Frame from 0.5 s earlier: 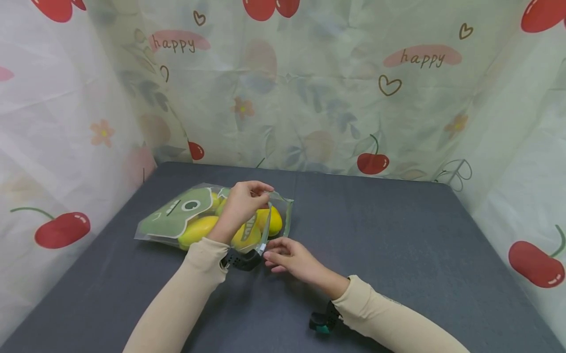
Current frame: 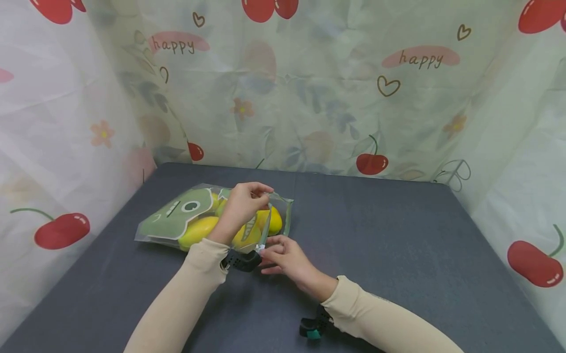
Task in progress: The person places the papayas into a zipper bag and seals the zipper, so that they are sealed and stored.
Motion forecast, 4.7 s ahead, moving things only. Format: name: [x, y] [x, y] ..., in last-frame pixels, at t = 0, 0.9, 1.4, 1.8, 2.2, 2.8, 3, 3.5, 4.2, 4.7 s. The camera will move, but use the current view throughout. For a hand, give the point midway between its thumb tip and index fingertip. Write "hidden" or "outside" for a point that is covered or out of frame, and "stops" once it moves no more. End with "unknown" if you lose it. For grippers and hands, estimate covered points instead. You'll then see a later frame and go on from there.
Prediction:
clear zipper bag with green dinosaur print, filled with papayas: [218, 221] [220, 219] [221, 219] [221, 219] [221, 219] [221, 218] [221, 219] [225, 221] [237, 227] [238, 227]
left hand: [272, 194] [266, 229] [258, 270] [262, 256] [266, 253] [266, 254] [268, 258] [274, 267] [281, 280] [284, 287]
right hand: [263, 244] [270, 246] [272, 247] [270, 248] [270, 248] [270, 246] [272, 241] [285, 217] [304, 200] [305, 202]

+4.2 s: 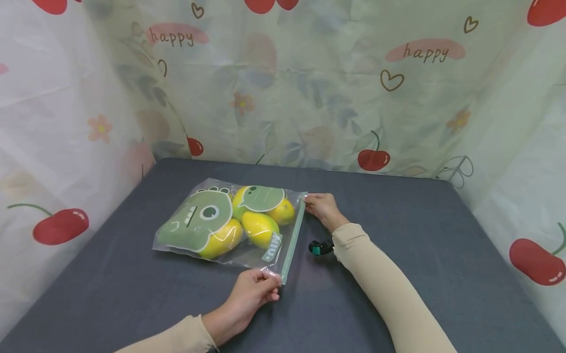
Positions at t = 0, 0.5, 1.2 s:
left hand: [281, 277] [284, 285] [240, 229]
right hand: [304, 197] [306, 198] [300, 219]

